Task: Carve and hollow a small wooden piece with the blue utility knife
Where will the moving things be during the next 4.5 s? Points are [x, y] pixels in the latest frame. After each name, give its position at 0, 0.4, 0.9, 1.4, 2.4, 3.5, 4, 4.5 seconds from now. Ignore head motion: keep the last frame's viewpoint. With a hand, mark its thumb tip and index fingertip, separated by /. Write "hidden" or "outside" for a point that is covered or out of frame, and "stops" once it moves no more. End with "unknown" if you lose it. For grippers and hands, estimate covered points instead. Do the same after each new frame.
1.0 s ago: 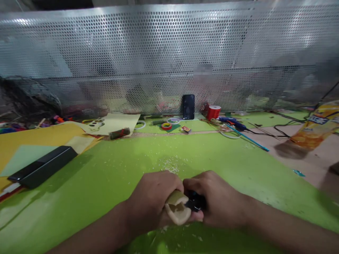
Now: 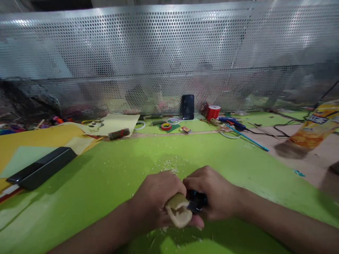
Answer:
hollow pale wooden tube: [179, 210] [178, 208] [178, 206] [180, 200] [178, 200] [179, 203] [182, 207] [176, 197]
blue utility knife: [198, 202] [198, 200] [198, 199] [195, 197] [198, 192] [198, 196] [196, 200] [197, 188]
left hand: [204, 226]/[182, 203] [203, 224]/[181, 200] [192, 208]/[178, 200] [189, 204]/[177, 197] [195, 208]/[179, 194] [195, 207]/[177, 197] [189, 202]/[175, 199] [192, 201]/[175, 192]
right hand: [194, 205]/[192, 202] [195, 205]/[191, 201] [199, 206]/[194, 201] [196, 204]/[192, 201] [197, 201]/[194, 197] [202, 206]/[198, 207] [199, 207]/[197, 207] [195, 198]/[191, 189]

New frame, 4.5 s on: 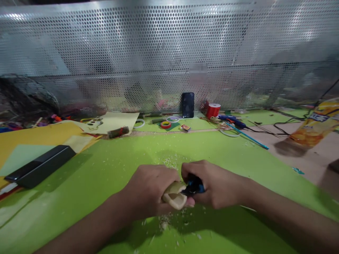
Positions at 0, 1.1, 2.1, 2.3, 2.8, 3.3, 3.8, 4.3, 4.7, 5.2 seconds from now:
hollow pale wooden tube: [175, 195] [174, 196] [175, 196] [174, 196] [173, 207] [172, 216] [171, 223] [170, 221] [172, 195] [171, 190]
blue utility knife: [196, 186] [195, 187] [193, 188] [194, 189] [194, 197] [195, 206] [195, 213] [195, 211] [190, 189] [192, 186]
left hand: [191, 199]/[174, 190] [177, 195]/[171, 190] [171, 193]/[170, 189] [174, 195]/[170, 191] [177, 203]/[171, 200] [181, 213]/[174, 211] [186, 227]/[177, 218] [186, 222]/[177, 215] [167, 190]/[170, 188] [178, 191]/[172, 187]
right hand: [194, 196]/[190, 186] [202, 193]/[200, 193] [200, 193]/[198, 194] [201, 196]/[197, 197] [202, 204]/[197, 204] [203, 212]/[196, 211] [201, 220]/[193, 216] [199, 218]/[192, 214] [197, 193]/[195, 193] [196, 193]/[193, 192]

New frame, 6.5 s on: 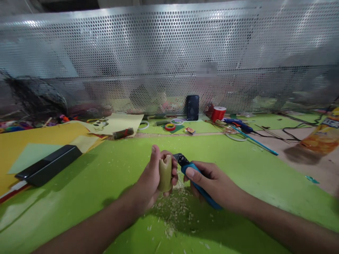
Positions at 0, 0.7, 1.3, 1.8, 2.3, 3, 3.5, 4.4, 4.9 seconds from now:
hollow pale wooden tube: [165, 173] [164, 168] [166, 163] [169, 168] [169, 173] [168, 174] [170, 167] [170, 176] [169, 171]
blue utility knife: [198, 181] [197, 190] [190, 180] [190, 186] [190, 187] [191, 185] [189, 179] [189, 191] [201, 192]
left hand: [159, 144]/[172, 163] [156, 146]/[169, 158] [162, 153]/[171, 164] [168, 158]/[170, 172] [174, 156]/[173, 173] [169, 147]/[173, 171] [168, 154]/[173, 165] [167, 153]/[173, 173] [169, 156]/[175, 167]
right hand: [184, 172]/[191, 184] [185, 176]/[183, 188] [182, 180]/[186, 190] [183, 184]/[189, 194] [183, 185]/[194, 196] [183, 177]/[191, 193] [185, 177]/[186, 184] [184, 192]/[184, 197] [181, 184]/[182, 185]

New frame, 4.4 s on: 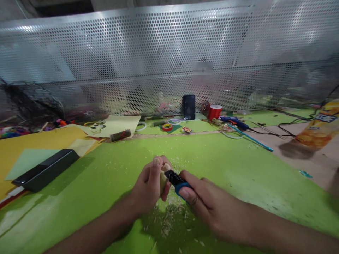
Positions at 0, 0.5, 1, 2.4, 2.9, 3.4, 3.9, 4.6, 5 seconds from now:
hollow pale wooden tube: [165, 176] [164, 171] [170, 185] [169, 198] [172, 203] [170, 190] [169, 184] [173, 196] [174, 200]
blue utility knife: [184, 190] [196, 191] [196, 186] [195, 194] [195, 196] [194, 188] [195, 189] [195, 190] [196, 193]
left hand: [160, 154]/[169, 173] [163, 156]/[171, 167] [180, 181]/[177, 179] [193, 209]/[175, 190] [193, 204]/[175, 196] [194, 200]/[172, 183] [199, 209]/[171, 179] [194, 201]/[175, 188] [194, 200]/[176, 194]
right hand: [178, 192]/[179, 196] [176, 183]/[177, 185] [199, 189]/[199, 188] [197, 199]/[195, 194] [197, 202]/[195, 196] [198, 194]/[195, 190] [196, 197]/[198, 192] [196, 196]/[196, 192] [200, 200]/[197, 195]

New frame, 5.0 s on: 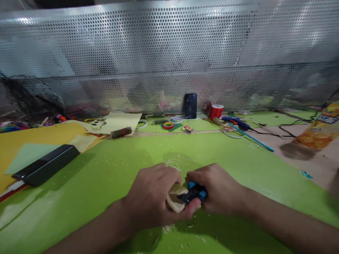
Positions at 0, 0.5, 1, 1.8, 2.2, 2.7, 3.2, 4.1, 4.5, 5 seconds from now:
left hand: [196, 198]/[178, 191] [198, 196]/[177, 183] [202, 198]/[176, 182] [199, 201]/[178, 189] [196, 199]/[178, 191] [199, 197]/[177, 186] [200, 202]/[177, 185] [198, 201]/[180, 192] [201, 201]/[178, 186] [201, 202]/[174, 185]

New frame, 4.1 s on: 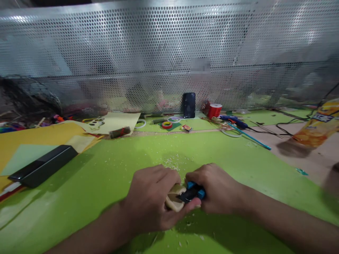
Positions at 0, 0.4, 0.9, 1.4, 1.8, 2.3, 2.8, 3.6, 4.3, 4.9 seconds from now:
hollow pale wooden tube: [175, 197] [174, 193] [175, 193] [174, 196] [175, 200] [176, 202] [172, 188] [166, 170] [170, 187] [161, 169]
blue utility knife: [196, 190] [196, 187] [197, 187] [198, 189] [198, 190] [198, 191] [194, 184] [194, 175] [196, 187] [197, 174]
left hand: [195, 199]/[178, 191] [199, 199]/[176, 185] [199, 200]/[172, 184] [200, 203]/[174, 189] [196, 198]/[176, 194] [195, 197]/[178, 193] [197, 189]/[177, 184] [186, 170]/[171, 170] [185, 179]/[176, 186] [189, 177]/[166, 168]
right hand: [201, 199]/[198, 194] [197, 195]/[197, 192] [200, 194]/[199, 191] [203, 200]/[203, 198] [206, 201]/[205, 198] [206, 203]/[205, 201] [196, 197]/[198, 196] [179, 180]/[185, 182] [191, 197]/[191, 198] [184, 181]/[195, 188]

